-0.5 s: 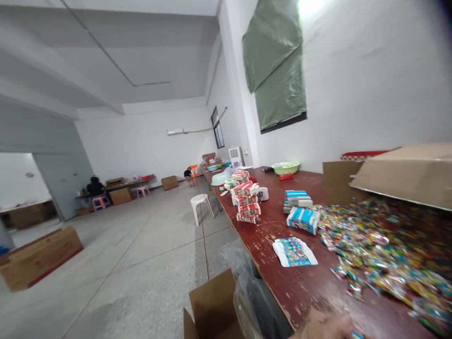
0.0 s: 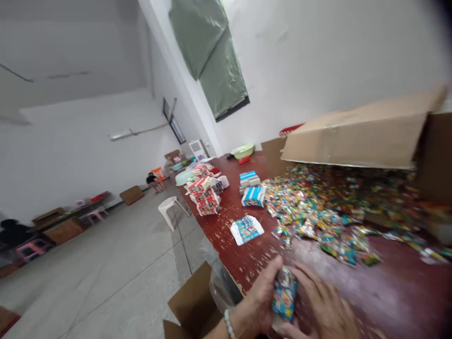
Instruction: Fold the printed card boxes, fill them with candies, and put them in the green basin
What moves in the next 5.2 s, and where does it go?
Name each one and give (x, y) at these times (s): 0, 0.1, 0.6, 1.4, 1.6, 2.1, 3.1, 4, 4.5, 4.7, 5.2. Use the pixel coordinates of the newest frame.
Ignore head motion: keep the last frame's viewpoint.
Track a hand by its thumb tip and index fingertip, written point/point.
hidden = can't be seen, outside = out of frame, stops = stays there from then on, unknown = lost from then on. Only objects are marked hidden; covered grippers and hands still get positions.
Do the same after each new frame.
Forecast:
blue printed card box: (285, 295) (281, 291) (270, 284) (252, 262) (255, 259) (273, 257) (260, 268) (281, 264) hidden hidden hidden
blue printed card box: (248, 229) (248, 229) (248, 229) (248, 229) (248, 229) (248, 229) (248, 229) (248, 229) (247, 227) (247, 226) (263, 262)
colorful wrapped candy: hidden hidden hidden (332, 238) (324, 246) (279, 241) hidden hidden hidden hidden hidden
left hand: (277, 256)/(300, 284) (275, 254)/(299, 280) (272, 273)/(277, 263) (254, 266)/(251, 260) (261, 262)/(265, 258) (281, 269)/(283, 256) (264, 246)/(276, 251) (268, 245)/(279, 247) (247, 230)/(243, 227) (248, 230)/(244, 227) (258, 261)/(262, 264)

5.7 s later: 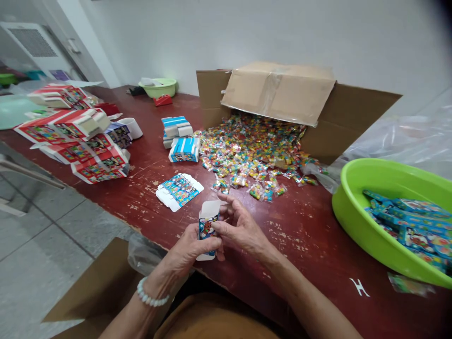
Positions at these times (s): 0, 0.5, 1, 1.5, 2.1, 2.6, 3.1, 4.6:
blue printed card box: (209, 231) (221, 222) (221, 236) (218, 234) (223, 237) (208, 232) (217, 224) (222, 233)
colorful wrapped candy: (257, 191) (257, 191) (257, 191) (257, 191) (257, 191) (254, 191) (240, 200) hidden
left hand: (223, 239)/(223, 241) (221, 224)/(205, 204) (222, 222)/(218, 219) (215, 209)/(227, 230) (224, 213)/(229, 212) (206, 233)/(206, 216) (220, 235)/(222, 221) (216, 205)/(232, 216)
right hand: (212, 225)/(216, 198) (226, 211)/(230, 200) (224, 216)/(226, 211) (222, 215)/(222, 219) (226, 214)/(226, 219) (253, 193)/(253, 188) (244, 201)/(243, 202) (227, 217)/(226, 219)

